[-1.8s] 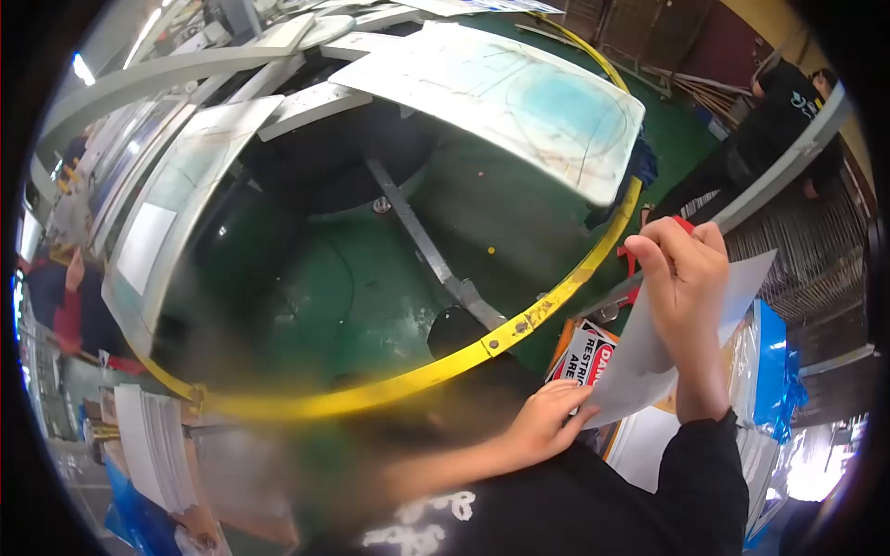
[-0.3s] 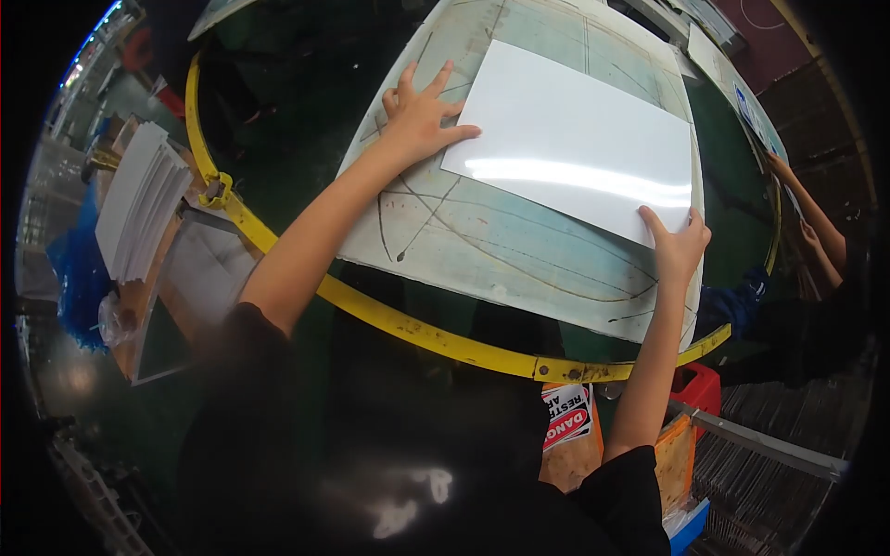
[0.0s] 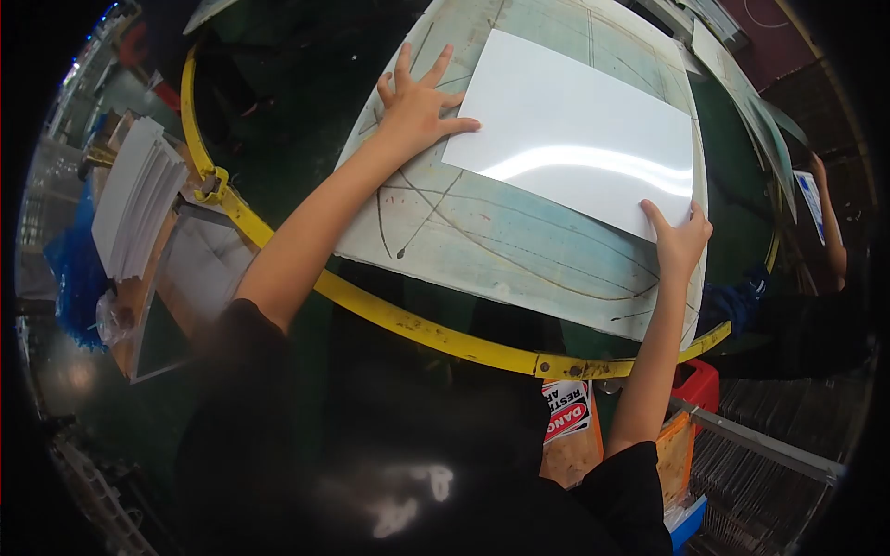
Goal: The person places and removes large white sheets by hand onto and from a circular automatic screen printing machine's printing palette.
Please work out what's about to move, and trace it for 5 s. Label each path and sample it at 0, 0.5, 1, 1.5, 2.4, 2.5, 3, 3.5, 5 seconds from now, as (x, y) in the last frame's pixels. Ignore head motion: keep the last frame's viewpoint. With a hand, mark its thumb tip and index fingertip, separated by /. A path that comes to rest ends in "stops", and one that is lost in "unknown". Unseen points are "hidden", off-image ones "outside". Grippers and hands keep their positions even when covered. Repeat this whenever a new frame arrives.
glossy white sheet: (577, 133) (570, 133) (574, 138) (580, 141) (600, 146) (610, 153) (702, 212) stops
glossy white sheet: hidden hidden hidden hidden hidden hidden outside outside (640, 490)
left hand: (477, 131)/(459, 100) (474, 130)/(458, 99) (475, 134)/(459, 97) (477, 128)/(467, 93) (473, 131)/(471, 106) (470, 130)/(473, 103) (549, 422)/(575, 397) (563, 518)/(580, 512) (567, 498)/(573, 485)
right hand: (647, 202)/(695, 204) (640, 202)/(689, 204) (637, 205)/(687, 203) (634, 206)/(684, 206) (648, 210)/(658, 210) (657, 238)/(664, 221) (581, 508)/(603, 505) (573, 518)/(596, 517) (720, 475)/(773, 422)

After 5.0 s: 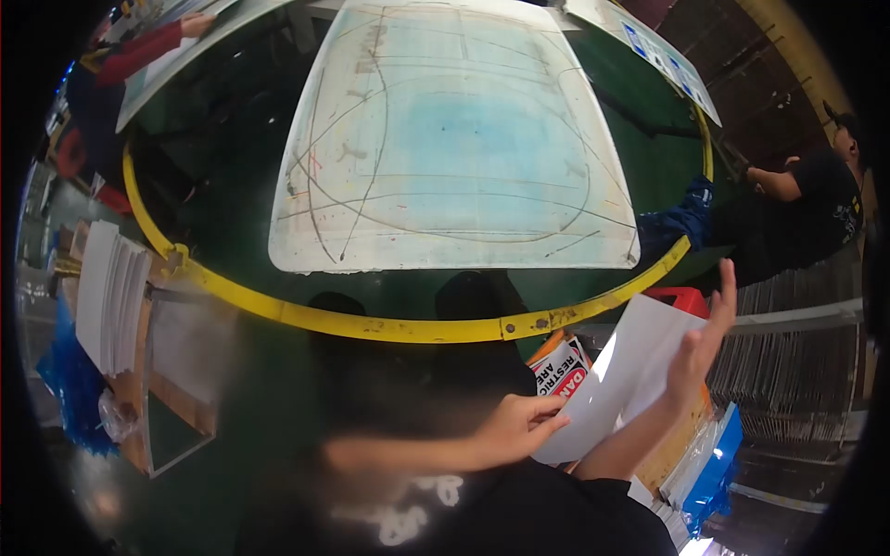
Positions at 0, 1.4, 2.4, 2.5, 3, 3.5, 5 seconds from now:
glossy white sheet: (626, 382) (445, 112) (443, 117) (442, 119) (449, 118) (459, 119) (175, 45)
left hand: (564, 421)/(566, 410) (386, 155)/(361, 109) (384, 156)/(360, 114) (384, 155)/(361, 112) (383, 155)/(362, 116) (381, 143)/(373, 103) (556, 446)/(567, 424)
right hand: (692, 328)/(730, 267) (540, 152)/(590, 136) (533, 158)/(580, 140) (532, 158)/(579, 140) (532, 161)/(578, 144) (543, 165)/(562, 156) (706, 417)/(692, 441)

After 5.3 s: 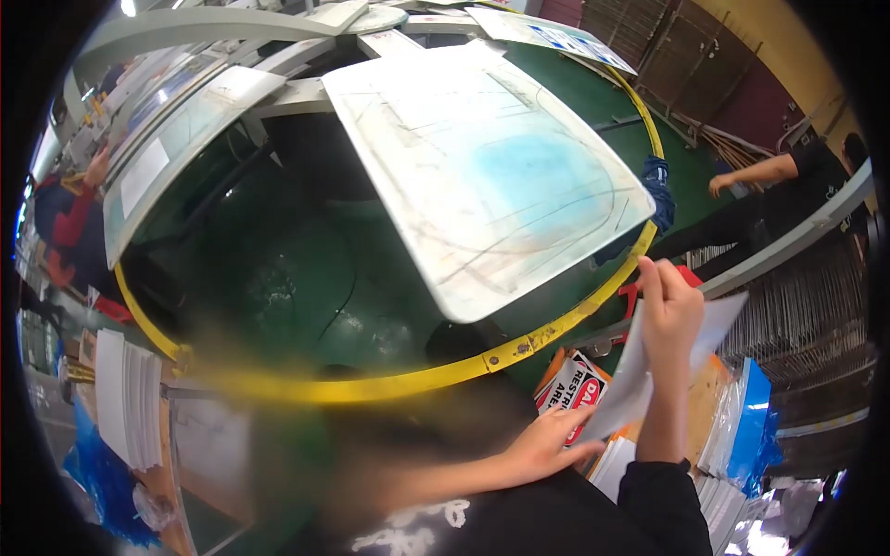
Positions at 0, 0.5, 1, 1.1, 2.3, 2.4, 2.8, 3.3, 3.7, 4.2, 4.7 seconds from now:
glossy white sheet: (654, 364) (512, 248) (419, 191) (415, 190) (398, 191) (401, 191) (405, 192) (396, 193) (405, 192) stops
left hand: (599, 446)/(593, 409) (398, 329)/(403, 314) (342, 221)/(327, 201) (342, 227)/(324, 201) (332, 244)/(312, 210) (331, 242)/(312, 211) unknown
right hand: (645, 263)/(650, 281) (648, 297)/(660, 280) (517, 206)/(538, 189) (509, 202)/(531, 186) (484, 202)/(515, 186) (483, 202)/(513, 186) (481, 204)/(513, 188) (481, 210)/(490, 196) (591, 350)/(598, 325) (621, 453)/(635, 441) (693, 409)/(686, 431)

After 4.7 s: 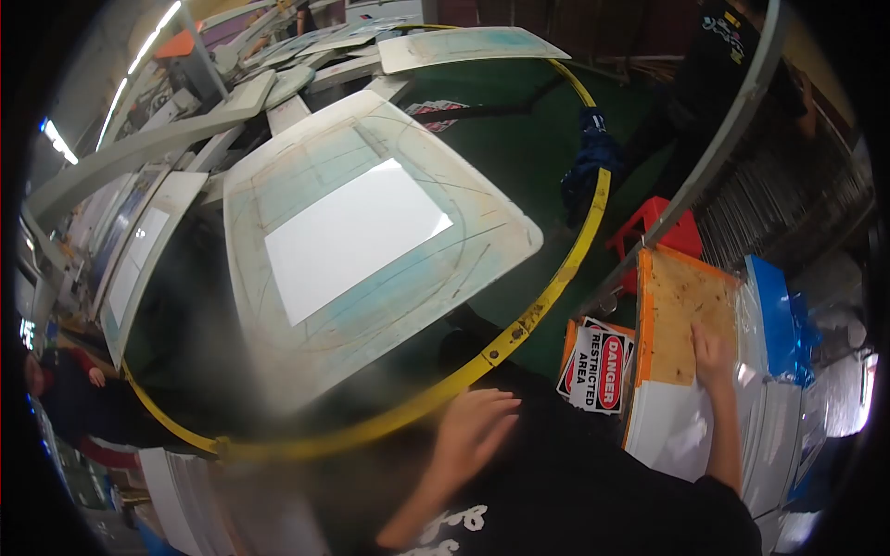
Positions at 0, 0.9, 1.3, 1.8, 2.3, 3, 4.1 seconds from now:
glossy white sheet: (677, 428) (693, 403) (678, 413) (674, 420) (674, 423) (688, 311) (675, 307)
glossy white sheet: hidden hidden hidden hidden hidden (687, 423) (670, 409)
left hand: (509, 422)/(512, 404) (627, 429)/(628, 414) (625, 436)/(626, 424) (622, 442)/(627, 423) (625, 438)/(628, 423) (657, 328)/(652, 313) (687, 435)/(690, 423)
right hand: (696, 328)/(700, 351) (641, 307)/(656, 323) (638, 321)/(647, 337) (647, 343)/(660, 342) (658, 342)/(666, 346) (658, 387)/(670, 371) (706, 357)/(709, 363)

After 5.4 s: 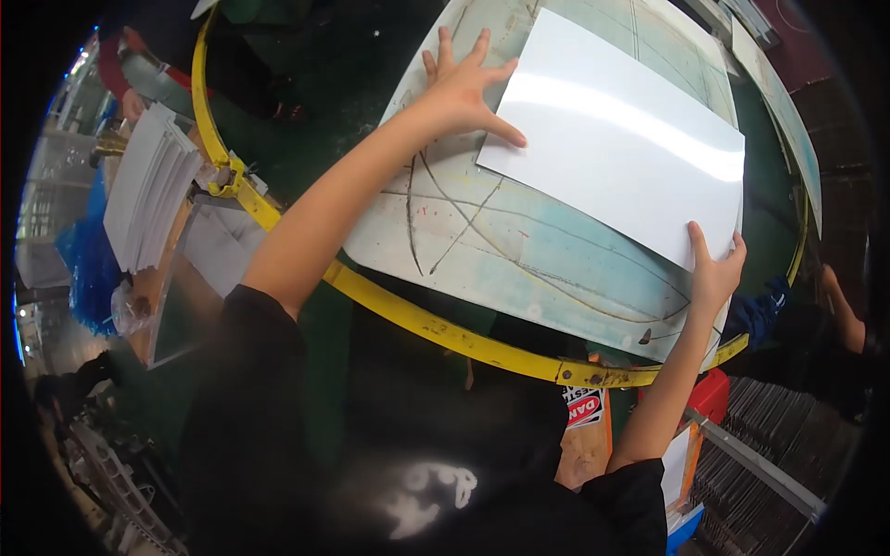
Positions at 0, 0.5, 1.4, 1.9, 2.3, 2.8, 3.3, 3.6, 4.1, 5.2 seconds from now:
glossy white sheet: (619, 136) (584, 127) outside outside hidden hidden hidden hidden hidden hidden
glossy white sheet: hidden hidden hidden outside outside outside outside outside (757, 332) (628, 145)
left hand: (512, 149)/(513, 67) (464, 132)/(471, 63) (346, 376)/(344, 350) (508, 458)/(551, 428) (515, 484)/(552, 459) (512, 481)/(550, 460) (539, 509)/(573, 489) outside/(629, 538) (625, 349)/(615, 279) (519, 159)/(500, 101)
right hand: (693, 222)/(733, 233) (664, 208)/(708, 213) (418, 385)/(415, 319) (574, 524)/(607, 521) (583, 517)/(601, 515) (585, 517)/(602, 515) (620, 536)/(610, 536) (743, 525)/(723, 526) (739, 400)/(757, 392) (686, 232)/(719, 243)

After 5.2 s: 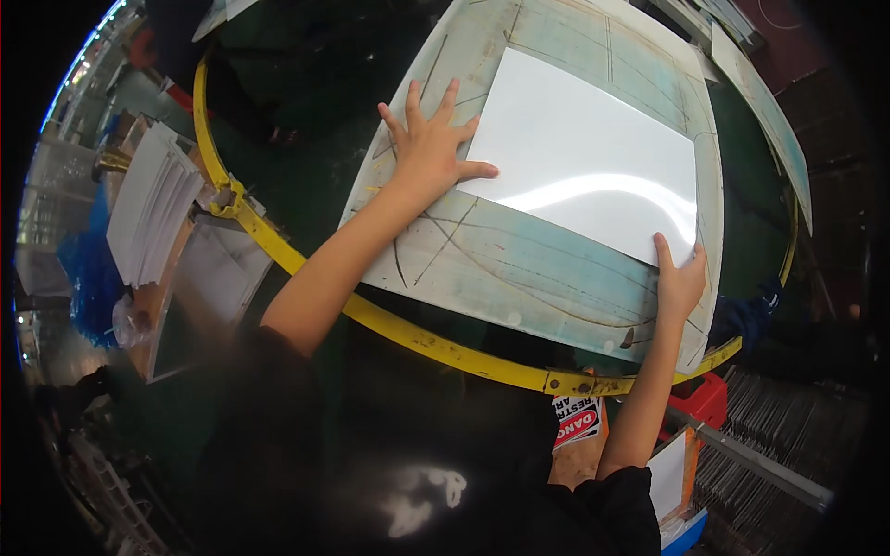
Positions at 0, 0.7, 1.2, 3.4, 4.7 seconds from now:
glossy white sheet: (584, 156) (592, 164) (599, 174) (610, 184) (610, 184)
glossy white sheet: hidden hidden hidden outside (611, 428)
left hand: (494, 178)/(476, 124) (490, 171)/(475, 126) (493, 172)/(475, 126) outside (478, 469)/(494, 434)
right hand: (660, 236)/(696, 245) (655, 237)/(693, 249) (653, 237)/(676, 241) outside unknown

